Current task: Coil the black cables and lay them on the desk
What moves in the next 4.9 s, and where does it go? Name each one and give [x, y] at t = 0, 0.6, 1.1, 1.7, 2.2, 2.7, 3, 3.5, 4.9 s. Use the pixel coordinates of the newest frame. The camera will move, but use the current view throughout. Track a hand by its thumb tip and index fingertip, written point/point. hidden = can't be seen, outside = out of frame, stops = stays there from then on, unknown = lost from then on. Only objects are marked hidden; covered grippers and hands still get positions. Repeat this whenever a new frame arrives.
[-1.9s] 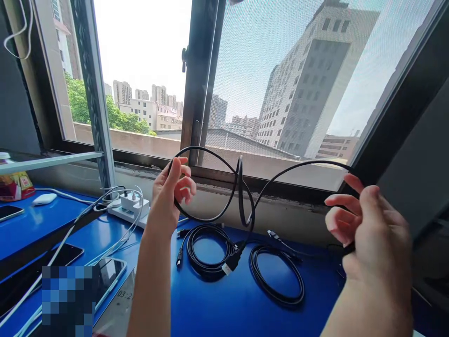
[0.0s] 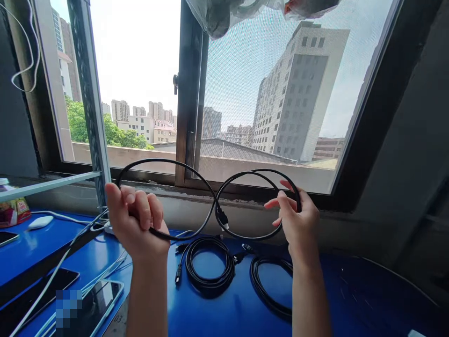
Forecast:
black HDMI cable: [214, 199] [234, 203] [225, 221] [216, 228] [222, 221] [220, 220] [237, 237] [252, 209] [254, 204]
left hand: [109, 174]/[134, 204] [143, 177]/[161, 184] [214, 186]/[219, 184] [197, 174]/[207, 202] [224, 196]/[221, 205] [232, 198]/[225, 220] [219, 199]/[219, 208] [230, 195]/[229, 202] [246, 203]/[245, 213]
right hand: [275, 189]/[276, 182] [285, 185]/[276, 174] [261, 188]/[254, 196] [239, 188]/[238, 218] [236, 198]/[235, 201] [217, 225]/[226, 220] [238, 209]/[240, 205] [260, 194]/[264, 189] [257, 194]/[258, 179]

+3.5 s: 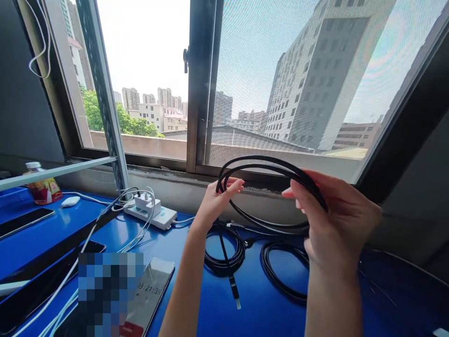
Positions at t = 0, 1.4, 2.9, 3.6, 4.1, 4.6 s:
black HDMI cable: [270, 194] [271, 190] [244, 191] [237, 186] [240, 192] [245, 215]
left hand: [245, 180]/[243, 187] [261, 188]/[259, 199] [231, 178]/[232, 190] [215, 163]/[212, 185] [215, 162]/[216, 188] [224, 179]/[205, 205]
right hand: [283, 177]/[288, 172] [278, 178]/[279, 162] [253, 181]/[266, 168] [249, 174]/[251, 180] [242, 176]/[252, 197] [260, 176]/[270, 161]

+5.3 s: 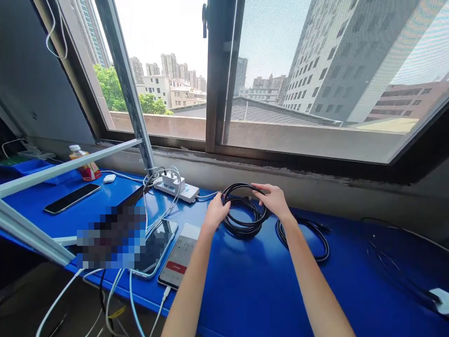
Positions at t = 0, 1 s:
right hand: [252, 191]/[247, 187] [253, 205]/[247, 201]

